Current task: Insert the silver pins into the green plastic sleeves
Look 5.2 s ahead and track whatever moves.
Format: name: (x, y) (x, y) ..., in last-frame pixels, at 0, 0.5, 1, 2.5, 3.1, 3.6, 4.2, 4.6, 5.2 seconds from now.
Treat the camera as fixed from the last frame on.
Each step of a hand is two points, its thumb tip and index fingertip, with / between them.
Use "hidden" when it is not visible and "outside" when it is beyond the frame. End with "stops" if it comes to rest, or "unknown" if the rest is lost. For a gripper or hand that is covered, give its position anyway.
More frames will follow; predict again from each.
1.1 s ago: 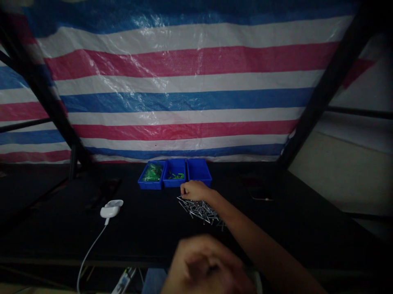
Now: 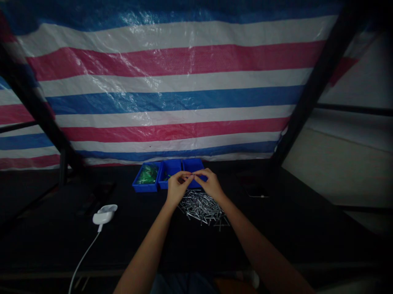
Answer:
silver pin: hidden hidden hidden hidden hidden hidden (187, 189) (194, 180) (190, 173)
left hand: (193, 176)/(192, 175) (192, 176)/(192, 175) (193, 178)/(195, 177) (188, 175)/(189, 173) (185, 174)/(186, 172) (183, 173)/(183, 172) (186, 178)/(188, 175) (188, 179)/(189, 177) (191, 177)/(191, 176)
right hand: (194, 176)/(192, 175) (195, 176)/(192, 175) (194, 178)/(193, 173) (197, 176)/(197, 177) (197, 178)/(196, 178) (187, 194)/(190, 194) (190, 194)/(190, 195) (196, 183)/(198, 186) (191, 179)/(191, 179)

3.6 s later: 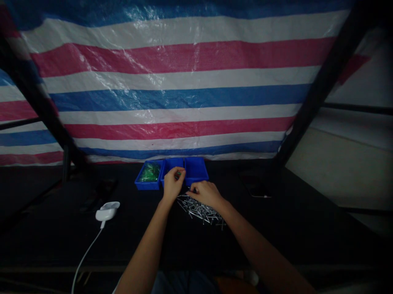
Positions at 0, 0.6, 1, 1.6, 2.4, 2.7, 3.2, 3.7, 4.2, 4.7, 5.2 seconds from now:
silver pin: hidden (189, 188) (196, 178) (192, 172) (196, 174) (195, 174) (190, 177) (193, 177) (198, 172) stops
left hand: (185, 172)/(185, 171) (188, 177)/(190, 174) (190, 178)/(191, 176) (194, 175)/(193, 175) (194, 177)/(195, 178) (193, 176)/(193, 177) (190, 171)/(190, 173) (192, 172)/(192, 174) (200, 181)/(197, 178) (201, 182)/(197, 177) (196, 178)/(193, 174)
right hand: (189, 193)/(192, 193) (192, 193)/(191, 194) (198, 181)/(200, 184) (193, 178)/(193, 178) (196, 175)/(196, 174) (198, 173)/(198, 174) (191, 181)/(192, 182) (192, 180)/(193, 180) (201, 172)/(198, 168) (202, 171)/(199, 169) (201, 171)/(202, 170)

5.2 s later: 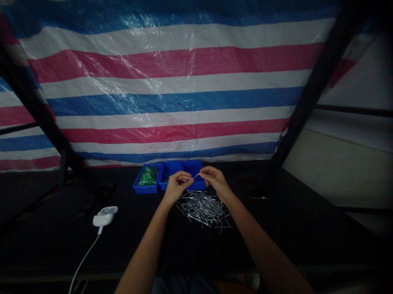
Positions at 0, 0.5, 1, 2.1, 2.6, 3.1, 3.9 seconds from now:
left hand: (195, 181)/(191, 177) (189, 176)/(186, 174) (187, 174)/(184, 172) (111, 209)/(101, 217) (112, 210)/(105, 214) unknown
right hand: (200, 174)/(201, 173) (197, 177)/(197, 177) (198, 177)/(197, 178) (206, 180)/(205, 181) (206, 188)/(206, 189) (207, 193)/(206, 191) (209, 191)/(208, 191)

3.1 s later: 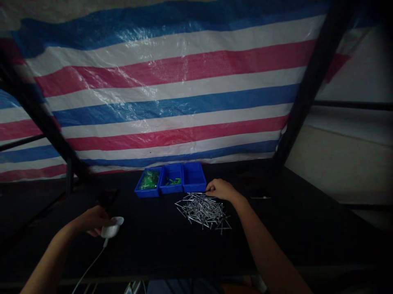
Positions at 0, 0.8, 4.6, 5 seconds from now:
right hand: (208, 195)/(206, 193) (210, 193)/(209, 193) (191, 183)/(193, 181) (193, 181)/(195, 180)

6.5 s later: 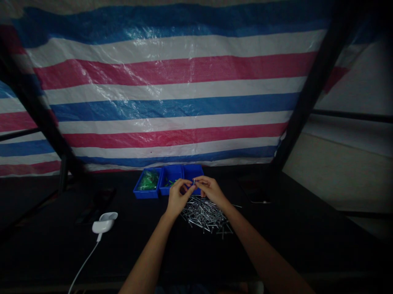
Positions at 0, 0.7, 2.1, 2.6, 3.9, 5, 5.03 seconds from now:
silver pin: (195, 182) (195, 185) (193, 182) (200, 181) (213, 181) (195, 189) (195, 189)
right hand: (196, 183)/(193, 181) (196, 183)/(193, 182) (196, 184)/(194, 184) (202, 183)/(199, 180) (216, 184)/(215, 184) (195, 192)/(194, 191) (195, 192)/(194, 190)

